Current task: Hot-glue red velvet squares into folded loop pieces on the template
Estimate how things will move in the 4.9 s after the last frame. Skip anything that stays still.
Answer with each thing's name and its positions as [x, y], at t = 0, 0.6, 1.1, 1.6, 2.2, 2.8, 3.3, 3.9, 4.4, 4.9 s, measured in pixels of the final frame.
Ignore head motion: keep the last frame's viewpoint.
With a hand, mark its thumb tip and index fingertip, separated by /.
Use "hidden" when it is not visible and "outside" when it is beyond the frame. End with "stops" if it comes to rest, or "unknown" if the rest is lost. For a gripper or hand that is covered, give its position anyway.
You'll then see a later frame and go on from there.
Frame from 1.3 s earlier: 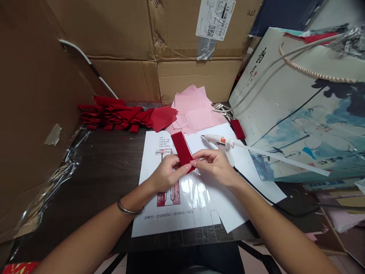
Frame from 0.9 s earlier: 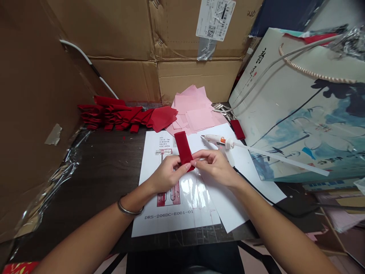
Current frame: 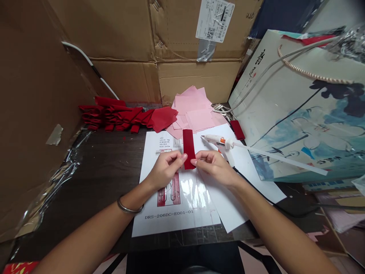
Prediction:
folded red velvet strip: [189, 148] [189, 153] [189, 159] [190, 156] [188, 156] [188, 154] [185, 148] [190, 144] [182, 148] [182, 156]
left hand: [186, 155]/[179, 168] [186, 156]/[188, 154] [187, 158]/[186, 159] [188, 158]/[188, 159] [189, 159]/[187, 160] [188, 160]/[187, 160] [188, 159]/[189, 157] [185, 155]/[183, 148] [184, 150]/[177, 144] [185, 151]/[183, 148]
right hand: [190, 161]/[194, 166] [193, 159]/[192, 151] [193, 157]/[192, 160] [191, 160]/[190, 157] [191, 161]/[189, 159] [191, 161]/[187, 159] [192, 159]/[188, 156] [199, 157]/[192, 153] [193, 161]/[194, 158] [188, 165]/[188, 166]

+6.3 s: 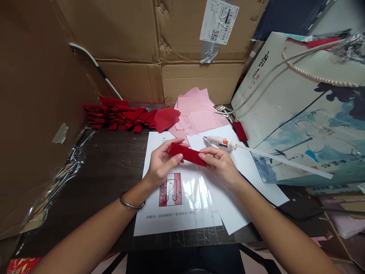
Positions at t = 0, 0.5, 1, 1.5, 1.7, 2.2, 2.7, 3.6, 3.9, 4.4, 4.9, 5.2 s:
folded red velvet strip: [188, 155] [188, 158] [189, 158] [188, 157] [188, 157] [188, 149] [182, 155] [174, 154] [175, 155] [180, 158] [186, 157] [184, 163]
left hand: [183, 154]/[183, 142] [187, 156]/[187, 153] [181, 151]/[186, 152] [180, 148]/[186, 150] [180, 149]/[186, 150] [183, 149]/[178, 136] [179, 144]/[180, 150] [173, 146]/[174, 134] [170, 152]/[180, 141] [178, 162]/[182, 155] [189, 159]/[187, 154] [188, 155]/[187, 157]
right hand: [199, 155]/[197, 156] [197, 158]/[198, 162] [197, 158]/[197, 161] [196, 157]/[197, 161] [196, 158]/[197, 160] [197, 154]/[197, 155] [191, 164]/[190, 164] [196, 157]/[193, 156] [193, 161]/[191, 160] [195, 159]/[192, 154] [192, 158]/[191, 160] [192, 156]/[194, 163]

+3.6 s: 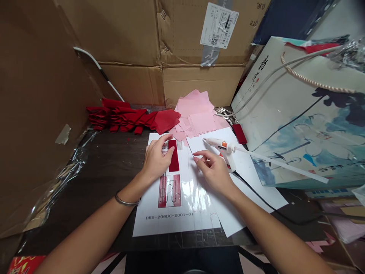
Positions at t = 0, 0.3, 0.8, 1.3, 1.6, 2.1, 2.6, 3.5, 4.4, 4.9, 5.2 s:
folded red velvet strip: [173, 156] [174, 156] [180, 160] [185, 159] [183, 165] [187, 162] [184, 158] [188, 164] [192, 157] [191, 156] [192, 153]
left hand: [173, 148]/[173, 136] [170, 153]/[179, 143] [177, 164]/[182, 157] [188, 161]/[186, 156] [187, 158]/[186, 159] [184, 152]/[188, 156] [185, 154]/[185, 155] [189, 160]/[188, 165] [189, 160]/[192, 163] [182, 158]/[187, 154] [185, 154]/[185, 151]
right hand: [195, 159]/[192, 158] [192, 163]/[190, 162] [194, 161]/[191, 156] [191, 160]/[190, 162] [191, 159]/[193, 165] [197, 154]/[202, 162] [187, 158]/[185, 157] [191, 156]/[189, 158] [194, 152]/[194, 161] [195, 152]/[199, 163] [198, 149]/[196, 161]

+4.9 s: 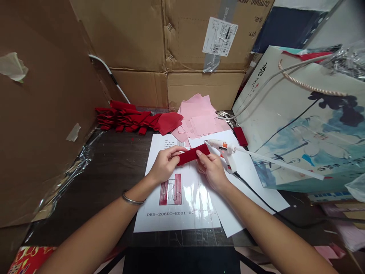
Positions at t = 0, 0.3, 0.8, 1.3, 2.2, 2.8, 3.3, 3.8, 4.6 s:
folded red velvet strip: [193, 155] [194, 152] [195, 150] [191, 152] [145, 116] [140, 115] stops
red velvet square: [170, 123] [170, 123] [170, 123] [170, 123] [170, 123] [170, 123] [170, 122] [169, 119] [194, 149]
left hand: [184, 157]/[189, 153] [187, 153]/[187, 151] [183, 149]/[184, 141] [185, 157]/[189, 144] [147, 119]/[143, 114] [144, 116]/[136, 114] [167, 125]/[169, 121] [173, 125]/[171, 128] [153, 125]/[149, 112]
right hand: [197, 151]/[200, 162] [199, 148]/[197, 160] [200, 147]/[199, 158] [198, 149]/[194, 160] [192, 155]/[186, 152] [190, 156]/[184, 155] [188, 158]/[183, 158] [188, 158]/[184, 159] [194, 153]/[191, 151]

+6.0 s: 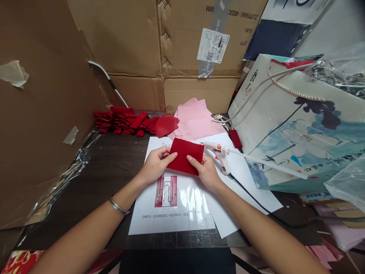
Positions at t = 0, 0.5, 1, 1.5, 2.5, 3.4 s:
red velvet square: [186, 157] [184, 157] [180, 158] [178, 156] [176, 159] [181, 162]
left hand: [179, 154]/[177, 158] [175, 154]/[175, 161] [176, 156]/[179, 152] [170, 150]/[174, 151] [163, 145]/[173, 155] [173, 157]/[172, 149]
right hand: [189, 156]/[184, 153] [192, 154]/[188, 155] [191, 157]/[187, 158] [190, 158]/[188, 158] [194, 165]/[184, 163] [188, 161]/[187, 157]

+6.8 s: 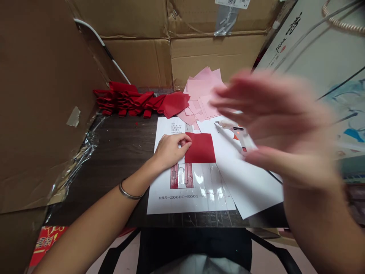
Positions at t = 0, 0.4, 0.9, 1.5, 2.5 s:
left hand: [190, 144]/[192, 145] [186, 143]/[184, 143] [190, 141]/[193, 139] [192, 147]/[192, 145] [196, 152]/[199, 141]
right hand: [227, 149]/[231, 86] [195, 150]/[187, 143] [195, 150]/[186, 141] [200, 150]/[193, 146] [201, 148]/[192, 140]

